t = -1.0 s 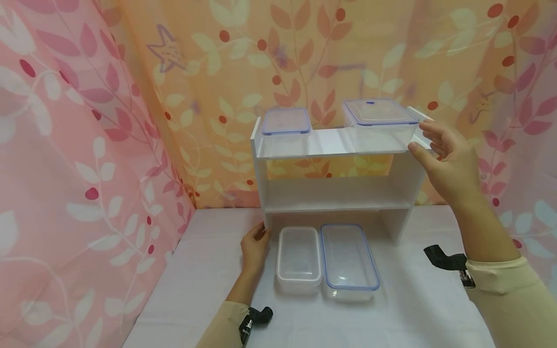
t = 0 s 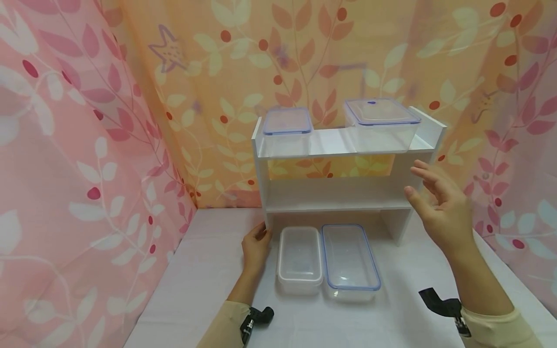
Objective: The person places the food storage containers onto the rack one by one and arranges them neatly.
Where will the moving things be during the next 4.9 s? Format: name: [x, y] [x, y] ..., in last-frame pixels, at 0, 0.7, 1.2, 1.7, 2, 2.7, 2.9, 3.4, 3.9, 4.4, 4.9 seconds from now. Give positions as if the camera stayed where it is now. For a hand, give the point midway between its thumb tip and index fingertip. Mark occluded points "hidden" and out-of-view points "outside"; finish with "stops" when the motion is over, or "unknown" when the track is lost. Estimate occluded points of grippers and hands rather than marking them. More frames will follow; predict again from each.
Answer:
right hand: [410, 180] [397, 212] [389, 230] [382, 244] [378, 252] [373, 263] [370, 265] [368, 269] [365, 273] [359, 278] [357, 280]

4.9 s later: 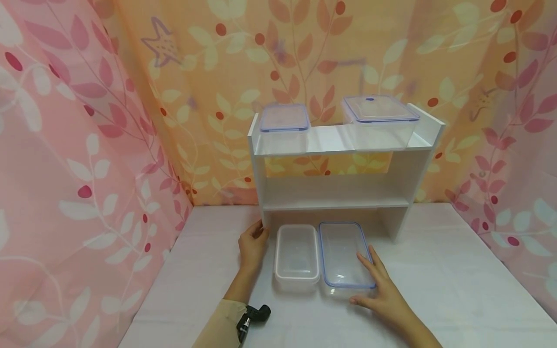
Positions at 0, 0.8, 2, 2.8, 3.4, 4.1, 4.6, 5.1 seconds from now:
clear rectangular container with blue-rimmed lid: [346, 259] [347, 259] [350, 258] [352, 258] [349, 258] [342, 255] [337, 247] [330, 237]
right hand: [354, 279] [356, 278] [362, 278] [365, 279] [364, 279] [360, 277] [354, 267] [346, 255]

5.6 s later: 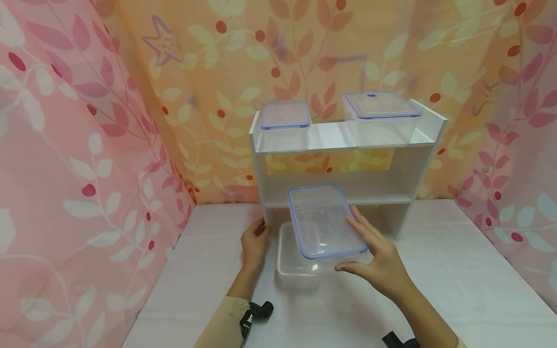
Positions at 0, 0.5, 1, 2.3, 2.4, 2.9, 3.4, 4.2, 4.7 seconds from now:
clear rectangular container with blue-rimmed lid: [326, 229] [320, 220] [314, 212] [304, 189] [303, 187] [300, 180] [295, 178] stops
right hand: [342, 246] [335, 237] [327, 227] [312, 200] [311, 198] [307, 189] [303, 187] [300, 187] [307, 188]

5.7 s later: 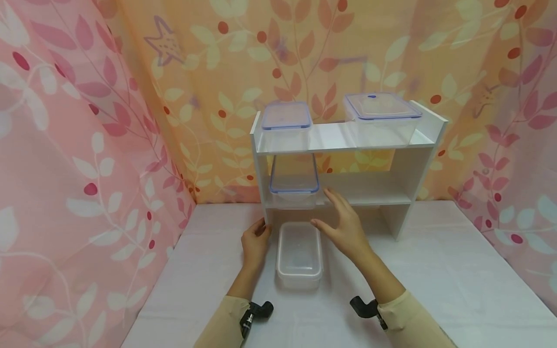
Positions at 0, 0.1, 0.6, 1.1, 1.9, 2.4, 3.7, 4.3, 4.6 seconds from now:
right hand: [317, 206] [317, 209] [315, 227] [312, 244] [308, 261] [306, 266] stops

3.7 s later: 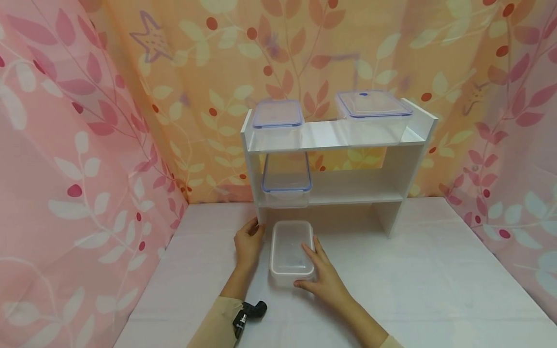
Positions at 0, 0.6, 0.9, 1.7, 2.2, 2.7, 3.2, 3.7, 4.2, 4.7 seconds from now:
clear rectangular container with white-rimmed lid: [292, 252] [293, 252] [293, 253] [297, 254] [293, 252] [296, 249] [305, 248] [319, 243] [333, 241] [348, 234]
right hand: [297, 266] [298, 266] [299, 267] [304, 268] [302, 267] [306, 264] [316, 264] [333, 260] [349, 257] [365, 250]

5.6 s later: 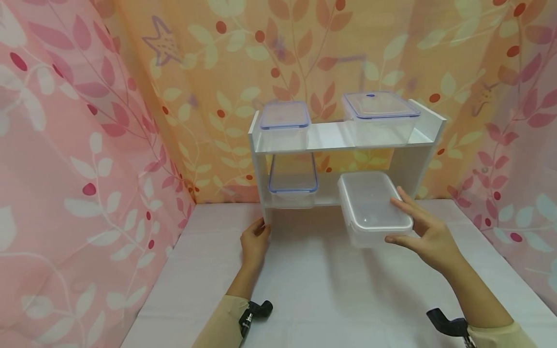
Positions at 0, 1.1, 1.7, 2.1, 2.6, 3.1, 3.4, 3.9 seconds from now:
clear rectangular container with white-rimmed lid: [373, 208] [372, 190] [370, 181] [370, 177] stops
right hand: [392, 222] [389, 198] [383, 186] [381, 181] [379, 178] stops

